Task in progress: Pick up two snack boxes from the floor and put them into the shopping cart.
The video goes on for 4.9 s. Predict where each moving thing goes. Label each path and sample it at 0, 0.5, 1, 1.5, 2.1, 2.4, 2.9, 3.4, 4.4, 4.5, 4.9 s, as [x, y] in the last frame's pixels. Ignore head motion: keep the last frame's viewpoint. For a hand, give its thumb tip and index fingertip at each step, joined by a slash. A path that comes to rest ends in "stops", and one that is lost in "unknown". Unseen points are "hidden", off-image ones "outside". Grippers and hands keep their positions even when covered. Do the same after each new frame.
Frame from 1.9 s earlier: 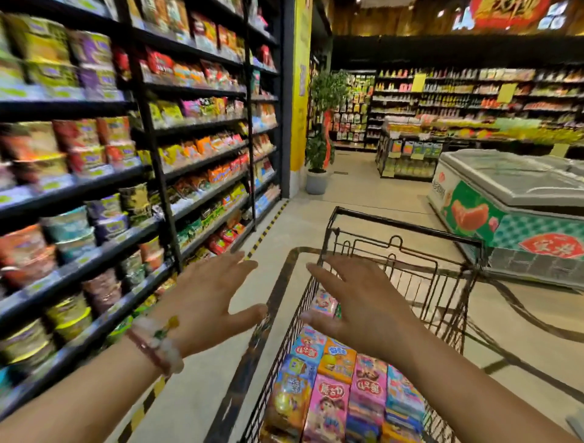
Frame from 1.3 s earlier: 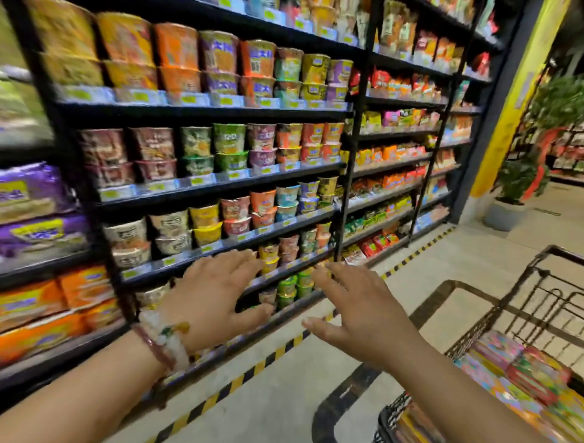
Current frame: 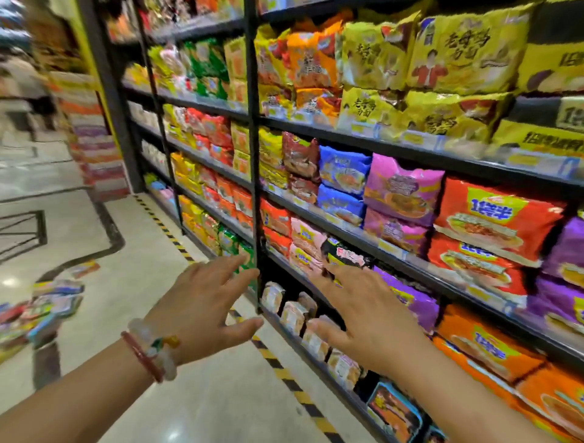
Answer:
light blue snack box: [43, 329] [43, 329] [43, 329] [43, 329] [43, 329] [43, 329] [43, 329] [43, 329] [35, 320] [29, 316] outside
light blue snack box: [66, 306] [66, 306] [66, 306] [66, 306] [66, 306] [66, 306] [66, 306] [66, 306] [63, 297] [60, 293] [23, 250]
left hand: [259, 316]/[245, 283] [143, 282]/[125, 268] [11, 239]/[6, 231] outside outside outside outside [29, 316]/[26, 317] [34, 312]/[30, 312] [27, 309]/[24, 310] outside
right hand: [309, 308]/[323, 295] [189, 270]/[181, 235] [69, 227]/[63, 195] [14, 210]/[8, 194] outside/[9, 191] outside outside/[2, 234] [41, 298]/[48, 294] [64, 299]/[60, 299] [60, 294]/[58, 294] [17, 244]/[27, 254]

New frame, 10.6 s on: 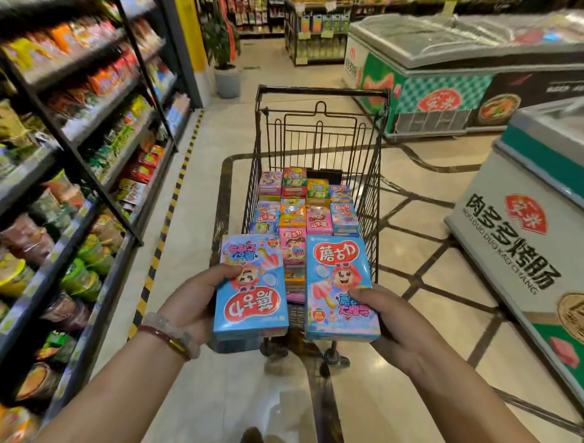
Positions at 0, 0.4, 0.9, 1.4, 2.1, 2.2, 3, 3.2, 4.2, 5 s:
light blue snack box: [252, 286] [256, 236] [249, 204] [272, 202] [274, 215] [269, 213] [269, 213] [269, 213] [269, 213] hidden
light blue snack box: [341, 288] [326, 242] [308, 216] [308, 212] [296, 221] [294, 217] [294, 217] [294, 217] [294, 217] hidden
left hand: [250, 270]/[258, 272] [249, 215]/[257, 220] [243, 184]/[249, 189] [268, 186]/[267, 187] [272, 212]/[269, 205] [277, 208]/[274, 211] [273, 200]/[272, 190] [273, 172]/[274, 163] [192, 132]/[179, 107] unknown
right hand: [343, 292]/[337, 286] [321, 232]/[318, 231] [295, 198]/[297, 203] [306, 199]/[306, 196] [296, 207]/[303, 200] [290, 203]/[293, 194] [281, 201]/[283, 196] [276, 186]/[277, 177] [223, 121]/[218, 111] unknown

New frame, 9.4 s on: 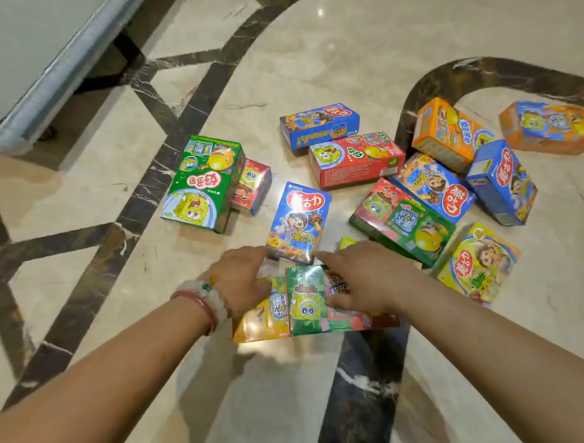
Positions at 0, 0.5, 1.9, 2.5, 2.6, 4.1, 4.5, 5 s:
yellow and green SpongeBob snack box: [269, 311] [287, 317] hidden hidden hidden hidden hidden hidden
red and green SpongeBob snack box: [333, 300] [373, 282] hidden hidden hidden hidden hidden hidden
left hand: [273, 279]/[272, 244] [289, 318]/[285, 276] unknown
right hand: [323, 292]/[313, 244] [362, 269]/[369, 251] unknown

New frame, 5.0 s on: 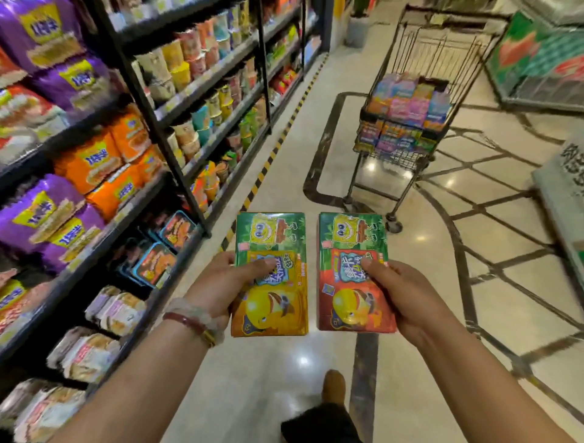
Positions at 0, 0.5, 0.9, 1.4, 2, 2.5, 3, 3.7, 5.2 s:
yellow and green SpongeBob snack box: [270, 274] [355, 163] [374, 116] [379, 70] [402, 47] [413, 42] [418, 41] [434, 62] [433, 62]
red and green SpongeBob snack box: [356, 272] [422, 161] [439, 117] [436, 64] [457, 43] [465, 34] [460, 34] [455, 64] [443, 67]
left hand: [276, 263]/[272, 254] [361, 155]/[349, 163] [377, 111]/[372, 121] [381, 69]/[380, 79] [406, 49]/[401, 57] [419, 38]/[410, 51] [424, 31]/[413, 55] [437, 61]/[428, 68] [437, 51]/[432, 57]
right hand: [357, 259]/[352, 266] [421, 158]/[413, 167] [440, 119]/[435, 126] [444, 73]/[438, 87] [461, 55]/[456, 60] [468, 47]/[463, 52] [465, 45]/[460, 53] [458, 68]/[457, 73] [441, 58]/[447, 52]

